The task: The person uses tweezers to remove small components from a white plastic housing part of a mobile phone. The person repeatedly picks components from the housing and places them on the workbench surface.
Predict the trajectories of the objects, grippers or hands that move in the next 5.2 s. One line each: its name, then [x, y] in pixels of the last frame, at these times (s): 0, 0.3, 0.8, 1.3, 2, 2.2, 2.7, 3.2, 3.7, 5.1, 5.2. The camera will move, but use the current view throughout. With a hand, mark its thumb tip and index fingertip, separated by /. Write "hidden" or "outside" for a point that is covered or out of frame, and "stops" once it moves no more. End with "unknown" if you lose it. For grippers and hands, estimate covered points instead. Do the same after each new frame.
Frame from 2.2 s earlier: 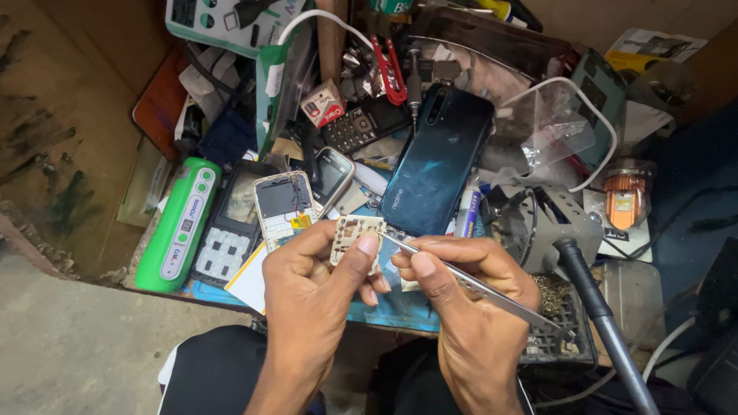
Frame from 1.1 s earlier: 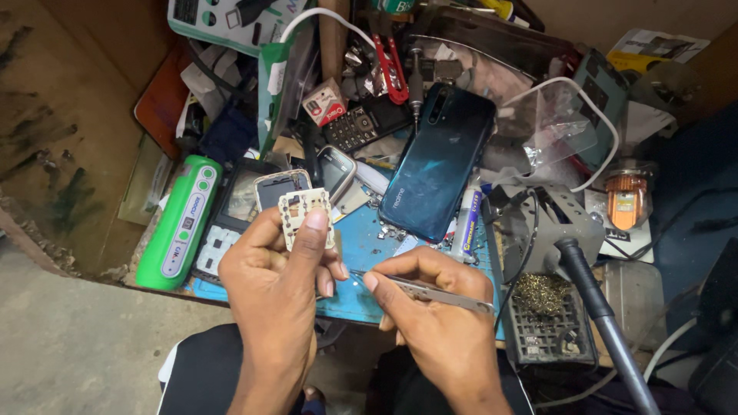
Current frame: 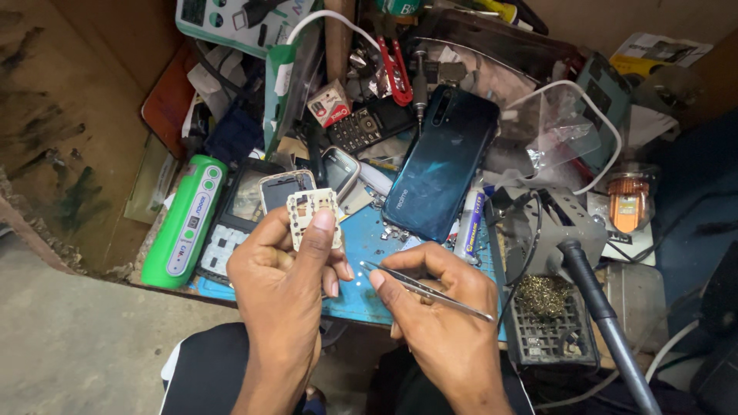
white plastic phone housing part: [314, 219] [327, 222] [380, 242] [381, 242] [362, 234] [362, 234] [359, 232] [363, 233] [356, 230] [362, 231] [353, 226]
metal tweezers: [428, 292] [462, 293] [472, 296] [477, 296] [476, 290] [476, 290] [475, 289] [477, 287] [481, 286] stops
left hand: [326, 215]/[334, 220] [338, 220]/[346, 216] [390, 246]/[383, 244] [395, 249]/[395, 246] [376, 238]/[380, 247] [377, 236]/[378, 247] [375, 235]/[373, 252] [378, 237]/[381, 249] [371, 233]/[375, 245] [377, 236]/[380, 246] [366, 230]/[371, 232]
right hand: [376, 275]/[385, 269] [402, 257]/[406, 244] [406, 258]/[402, 251] [410, 255]/[404, 249] [420, 264]/[425, 246] [420, 262]/[426, 245] [422, 264]/[427, 247] [422, 264]/[429, 247] stops

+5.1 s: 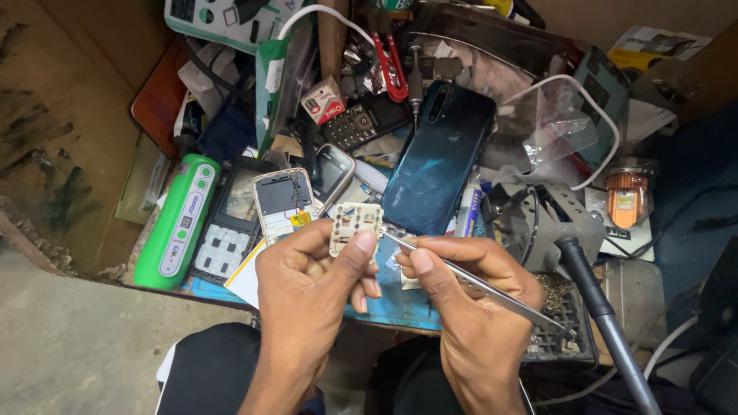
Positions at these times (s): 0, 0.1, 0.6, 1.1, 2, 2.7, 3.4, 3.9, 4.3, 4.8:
white plastic phone housing part: [356, 229] [347, 225] [314, 217] [314, 217] [363, 231] [380, 241] [372, 236] stops
metal tweezers: [477, 282] [477, 282] [428, 290] [417, 291] [461, 289] [475, 290] [470, 288] stops
left hand: [371, 235]/[375, 245] [360, 229]/[365, 231] [331, 218]/[327, 207] [332, 220]/[326, 208] [377, 241]/[358, 205] [378, 244]/[384, 250] [370, 238]/[376, 242] stops
right hand: [421, 256]/[428, 242] [420, 258]/[425, 243] [374, 277]/[375, 274] [366, 281]/[372, 263] [402, 253]/[392, 242] [411, 251]/[405, 243] [415, 259]/[423, 244] stops

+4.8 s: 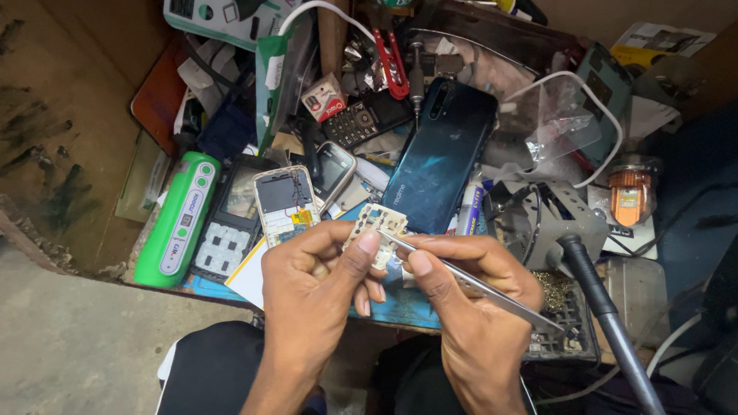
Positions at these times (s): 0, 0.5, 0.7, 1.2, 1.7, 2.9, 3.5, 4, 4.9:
white plastic phone housing part: [376, 234] [380, 233] [375, 230] [318, 206] [322, 208] [326, 210] [326, 211] [323, 209] [331, 215]
metal tweezers: [472, 281] [475, 278] [476, 278] [472, 278] [430, 286] [414, 285] [416, 284] [420, 284] [457, 278]
left hand: [372, 237]/[380, 240] [377, 239]/[386, 241] [363, 230]/[378, 235] [307, 208]/[324, 211] [310, 211]/[326, 214] [315, 212]/[331, 213] [316, 214]/[332, 215] [312, 210]/[328, 216] [322, 211]/[336, 234]
right hand: [420, 258]/[425, 243] [430, 254]/[435, 241] [432, 254]/[437, 242] [417, 254]/[421, 242] [380, 269]/[383, 267] [369, 274]/[375, 258] [370, 270]/[376, 259] [368, 271]/[376, 256] [404, 250]/[400, 264]

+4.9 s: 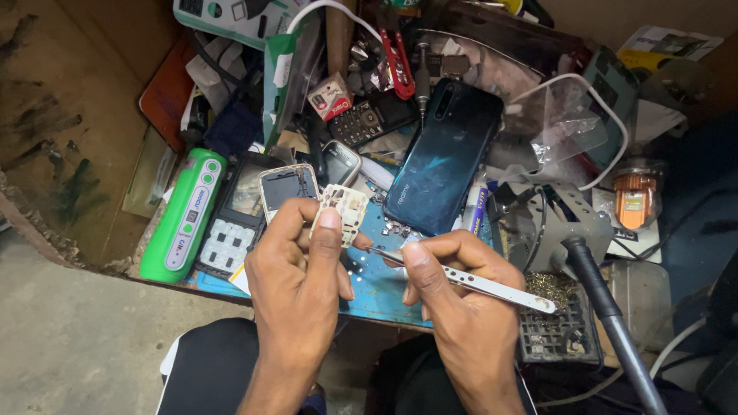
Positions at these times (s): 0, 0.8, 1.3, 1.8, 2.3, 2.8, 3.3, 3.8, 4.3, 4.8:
white plastic phone housing part: [339, 214] [358, 224] [345, 218] [338, 216] [338, 218] [323, 215] [322, 216] [312, 213] stops
metal tweezers: [464, 279] [480, 274] [477, 277] [474, 278] [471, 283] [468, 289] [451, 292] [444, 290] [431, 280] [435, 270]
left hand: [330, 210]/[343, 234] [351, 225]/[357, 239] [338, 217]/[347, 234] [331, 212]/[341, 233] [326, 211]/[340, 228] [311, 206]/[328, 225] [311, 207]/[326, 226] [297, 204]/[316, 223] stops
right hand: [411, 250]/[407, 264] [438, 240]/[426, 252] [435, 241]/[424, 255] [431, 243]/[423, 256] [426, 249]/[419, 261] [414, 257]/[411, 252] [393, 270]/[394, 262] [387, 271]/[389, 257] [375, 260]/[379, 262] [382, 247]/[382, 254]

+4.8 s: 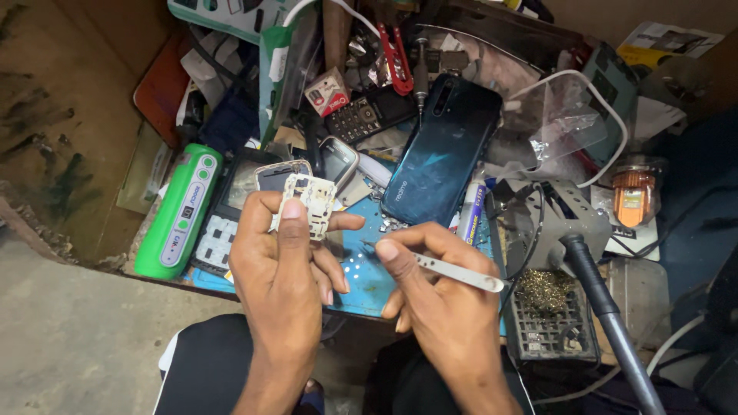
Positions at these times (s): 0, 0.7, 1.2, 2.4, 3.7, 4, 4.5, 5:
white plastic phone housing part: [306, 206] [317, 206] [347, 216] [378, 243] [375, 235] [376, 234] [372, 232] [334, 195]
metal tweezers: [436, 266] [450, 259] [479, 264] [489, 267] [481, 275] stops
left hand: [290, 199]/[310, 219] [310, 201]/[320, 196] [340, 217]/[346, 206] [385, 237]/[387, 225] [374, 229]/[377, 218] [377, 230]/[380, 219] [375, 231]/[376, 217] [347, 216]/[330, 181]
right hand: [382, 243]/[382, 250] [412, 228]/[393, 248] [472, 228]/[421, 243] [494, 239]/[440, 244] [419, 251]/[427, 231] [422, 250]/[429, 234] [426, 249]/[429, 236] [424, 243]/[427, 239]

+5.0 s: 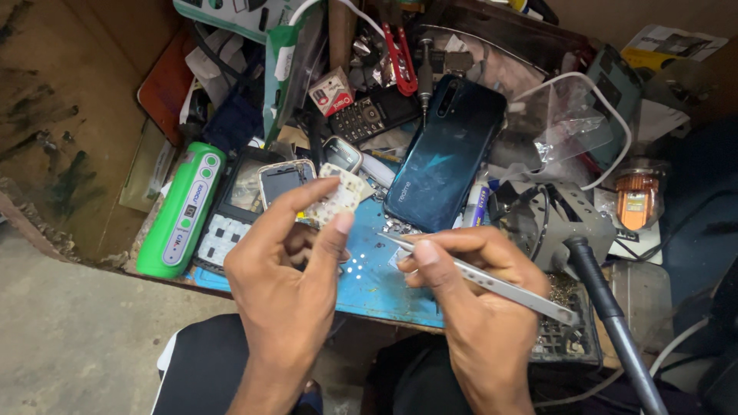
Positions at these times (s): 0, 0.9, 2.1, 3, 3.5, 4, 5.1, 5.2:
white plastic phone housing part: [337, 196] [326, 194] [395, 232] [367, 191] [376, 180] [395, 181] [409, 185] [408, 185]
metal tweezers: [479, 277] [433, 276] [487, 283] [494, 271] [510, 273] [506, 271] [506, 276] [503, 276]
left hand: [349, 217]/[332, 181] [319, 208]/[323, 180] [387, 242]/[391, 240] [362, 194]/[363, 204] [370, 181]/[374, 199] [389, 181]/[393, 200] [407, 191]/[413, 196] [404, 191]/[411, 196]
right hand: [425, 245]/[428, 240] [375, 260]/[386, 251] [421, 243]/[420, 238] [448, 236]/[442, 225] [475, 237]/[458, 221] [457, 240]/[461, 217] [455, 240]/[458, 220] [451, 239]/[454, 219]

